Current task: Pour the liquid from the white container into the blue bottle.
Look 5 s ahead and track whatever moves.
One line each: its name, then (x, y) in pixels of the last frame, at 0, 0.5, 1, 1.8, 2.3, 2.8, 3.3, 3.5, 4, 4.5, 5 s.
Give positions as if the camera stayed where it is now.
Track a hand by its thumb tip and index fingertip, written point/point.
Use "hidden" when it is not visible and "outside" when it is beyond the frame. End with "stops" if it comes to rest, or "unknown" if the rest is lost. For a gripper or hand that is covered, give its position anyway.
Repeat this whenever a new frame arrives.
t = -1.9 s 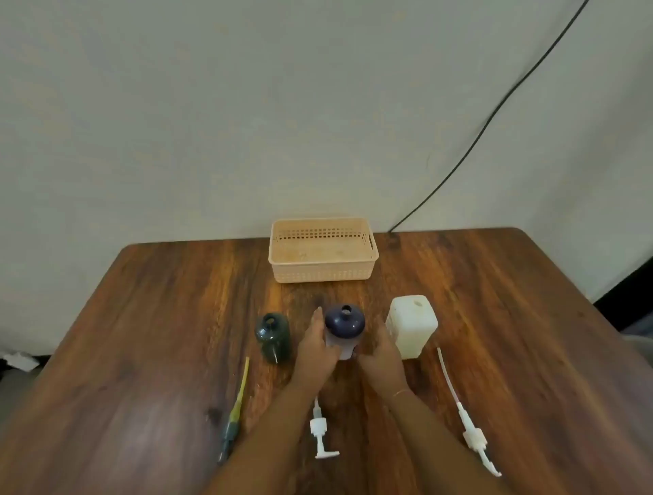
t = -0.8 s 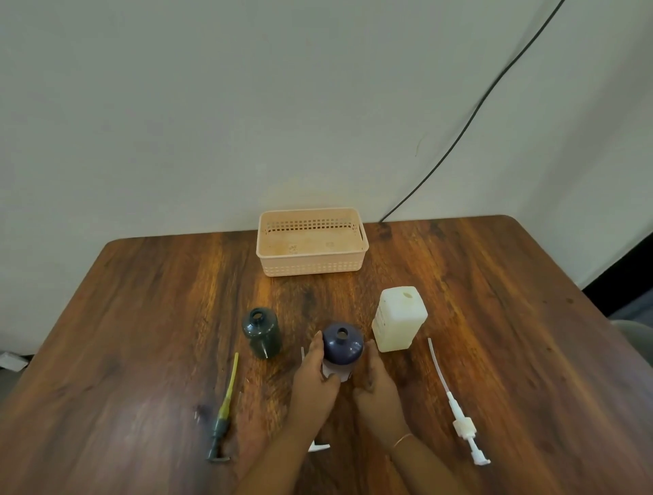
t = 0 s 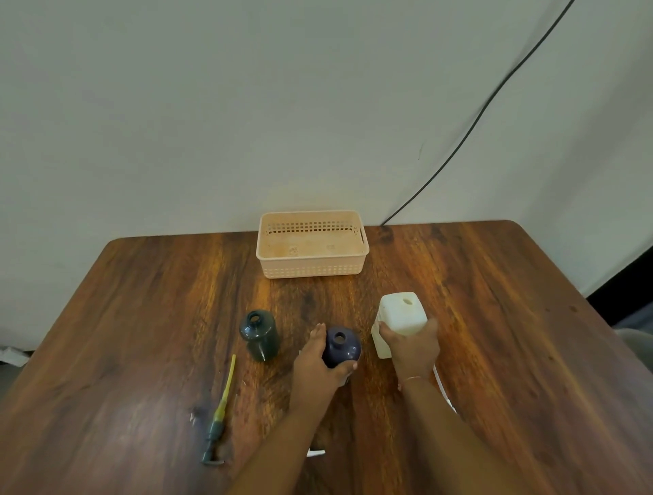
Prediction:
white square container: (399, 324) (413, 348) (405, 334) (393, 328) (392, 324) stops
right hand: (379, 323)/(421, 314) (392, 349)/(436, 343) (382, 347)/(421, 323) (371, 362)/(381, 315) (377, 357)/(379, 308) (378, 353)/(379, 308) (379, 358)/(380, 311) (378, 359)/(379, 312) (379, 361)/(377, 313) (381, 357)/(379, 312) (382, 356)/(379, 311)

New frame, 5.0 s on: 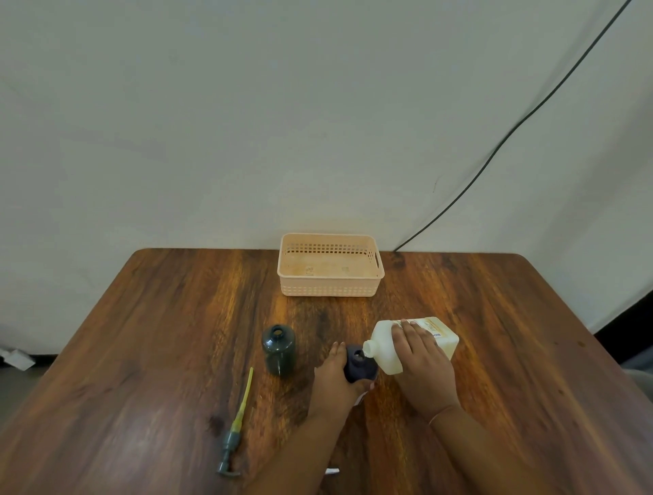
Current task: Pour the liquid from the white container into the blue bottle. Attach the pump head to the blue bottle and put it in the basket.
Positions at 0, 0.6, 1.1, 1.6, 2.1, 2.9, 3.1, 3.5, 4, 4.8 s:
white square container: (411, 344) (400, 353) (421, 369) stops
short white pump head: (331, 470) (331, 470) (331, 470) (331, 470) (322, 465) (406, 365) (388, 354) (358, 352) stops
left hand: (374, 382)/(343, 342) (370, 380)/(339, 339) (373, 381)/(338, 339) (375, 379)/(338, 339) (357, 391)/(332, 345) (359, 386)/(334, 344) (367, 386)/(338, 341) (361, 380)/(349, 344) stops
right hand: (398, 378)/(398, 332) (380, 380)/(402, 338) (404, 371)/(443, 356) (394, 377)/(465, 356) (320, 476)/(311, 462) (395, 373)/(399, 351) (381, 361)/(382, 351) (357, 358)/(364, 356) (366, 369)/(367, 342) (356, 364)/(373, 334)

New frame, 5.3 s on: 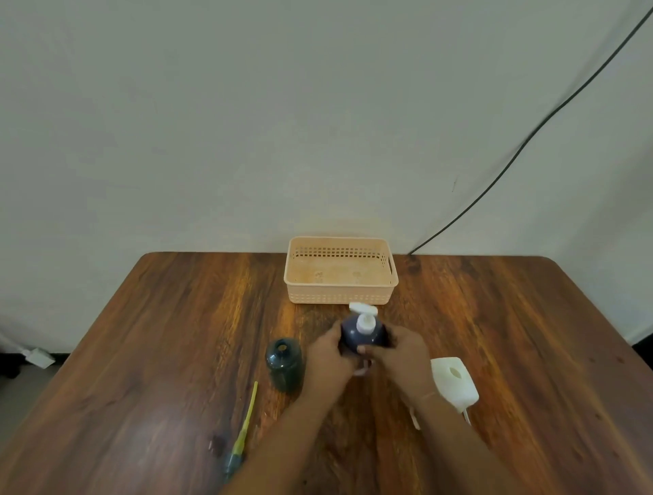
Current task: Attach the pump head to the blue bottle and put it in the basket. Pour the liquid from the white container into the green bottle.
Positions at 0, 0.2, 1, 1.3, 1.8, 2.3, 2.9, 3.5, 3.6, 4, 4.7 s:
blue bottle: (363, 342) (358, 267) (351, 263) stops
green bottle: (285, 364) (285, 364) (285, 364) (285, 364) (285, 364) (307, 366) (350, 387) stops
white square container: (448, 389) (448, 389) (448, 389) (448, 389) (448, 389) (448, 389) (448, 389) (438, 389) (426, 381) (413, 374) (414, 364)
short white pump head: (365, 319) (363, 243) (353, 243) stops
left hand: (363, 351)/(357, 328) (360, 280)/(353, 257) (338, 274)/(345, 263) (337, 273)/(344, 265) (253, 287)/(254, 296) (287, 357)/(303, 363) (329, 381)/(332, 377) (360, 402)/(337, 358) stops
right hand: (359, 350)/(369, 328) (355, 269)/(366, 253) (350, 262)/(355, 251) (351, 261)/(356, 252) (322, 344)/(323, 307) (311, 388)/(303, 359) (365, 417)/(362, 376) (414, 396)/(461, 378) (404, 396)/(442, 372) (390, 408)/(408, 361) (397, 401)/(402, 351)

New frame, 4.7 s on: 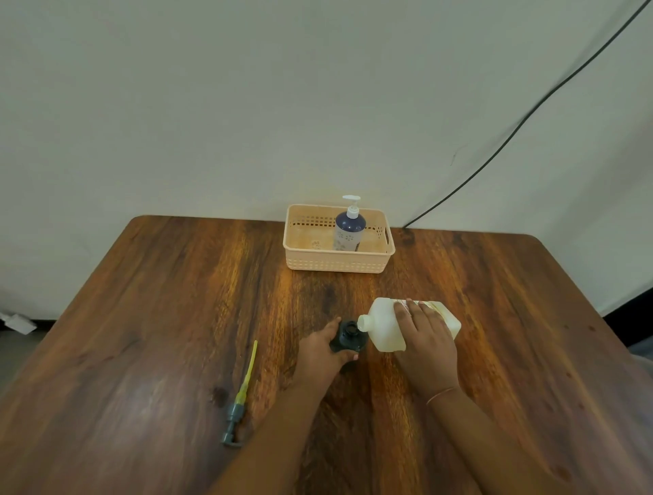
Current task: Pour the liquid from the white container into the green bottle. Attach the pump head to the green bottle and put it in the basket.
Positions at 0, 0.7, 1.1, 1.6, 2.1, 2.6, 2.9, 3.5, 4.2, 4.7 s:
white square container: (410, 325) (411, 323) (410, 321) (411, 319) (405, 325) (429, 347) stops
green pump head with yellow tube: (236, 411) (236, 411) (236, 411) (236, 411) (236, 411) (236, 411) (236, 411) (236, 411) (248, 396) (399, 322)
left hand: (356, 354)/(335, 316) (356, 355)/(335, 316) (355, 355)/(335, 316) (356, 355)/(335, 317) (354, 355)/(335, 317) (357, 355)/(335, 315) (357, 356)/(335, 316) (271, 377)/(262, 350) (242, 421)/(247, 392) (341, 346)/(329, 307)
right hand: (393, 357)/(400, 312) (397, 357)/(400, 310) (398, 355)/(399, 308) (399, 353)/(399, 308) (388, 358)/(401, 313) (406, 353)/(450, 346) (408, 354)/(452, 346) (293, 411)/(277, 368) (256, 416)/(242, 385) (397, 335)/(395, 315)

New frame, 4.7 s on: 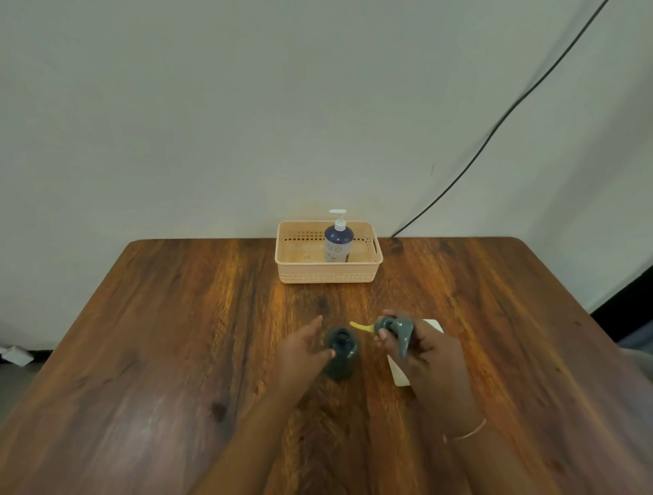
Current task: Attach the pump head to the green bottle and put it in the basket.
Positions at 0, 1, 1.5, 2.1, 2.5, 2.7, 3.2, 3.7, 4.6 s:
green bottle: (341, 353) (339, 349) (341, 350) (342, 351) (339, 350) (339, 349) (338, 353) (311, 248) (301, 242)
green pump head with yellow tube: (391, 328) (345, 330) (344, 326) (346, 330) (344, 331) (344, 330) (344, 337) (317, 228) (302, 224)
left hand: (332, 353)/(320, 315) (347, 355)/(339, 327) (344, 351)/(341, 325) (344, 355)/(338, 324) (344, 356)/(338, 328) (342, 351)/(338, 319) (341, 369)/(331, 345) (299, 255)/(297, 233) (292, 243)/(304, 234)
right hand: (380, 336)/(378, 318) (349, 344)/(346, 325) (336, 342)/(339, 323) (340, 344)/(345, 324) (339, 345)/(345, 327) (337, 347)/(335, 317) (354, 363)/(324, 321) (298, 252)/(312, 233) (303, 240)/(309, 238)

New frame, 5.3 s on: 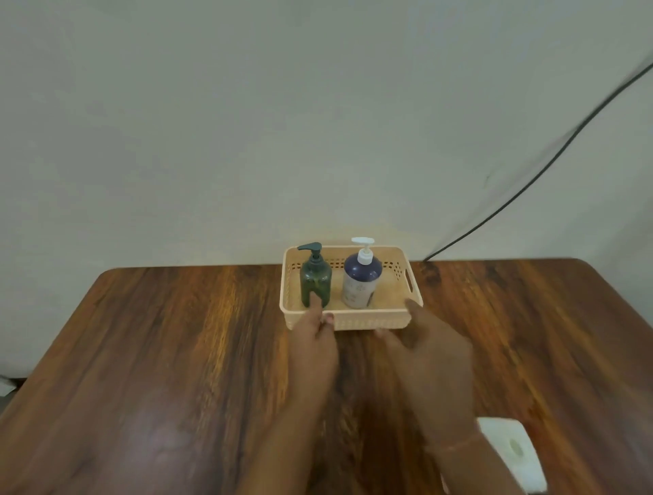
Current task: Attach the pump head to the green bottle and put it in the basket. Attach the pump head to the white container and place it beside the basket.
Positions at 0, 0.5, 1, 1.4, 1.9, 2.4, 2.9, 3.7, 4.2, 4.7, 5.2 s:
white square container: (503, 457) (493, 462) (492, 461) (493, 462) stops
long white pump head: outside outside outside outside (558, 434) (519, 432) (514, 428) (515, 433) (522, 423) (515, 425) (514, 426)
left hand: (327, 316)/(325, 292) outside/(451, 412) (504, 492)/(470, 405) (505, 493)/(470, 406) outside/(476, 409) outside/(473, 408) outside/(476, 411) outside/(478, 411) outside/(480, 408) outside/(478, 408) outside/(482, 412)
right hand: (377, 326)/(401, 293) outside/(566, 462) outside outside (543, 442)/(545, 436) (560, 363)/(534, 364) (500, 471)/(513, 433) (517, 466)/(511, 436) (535, 453)/(516, 427) (513, 464)/(524, 440) (502, 475)/(507, 426)

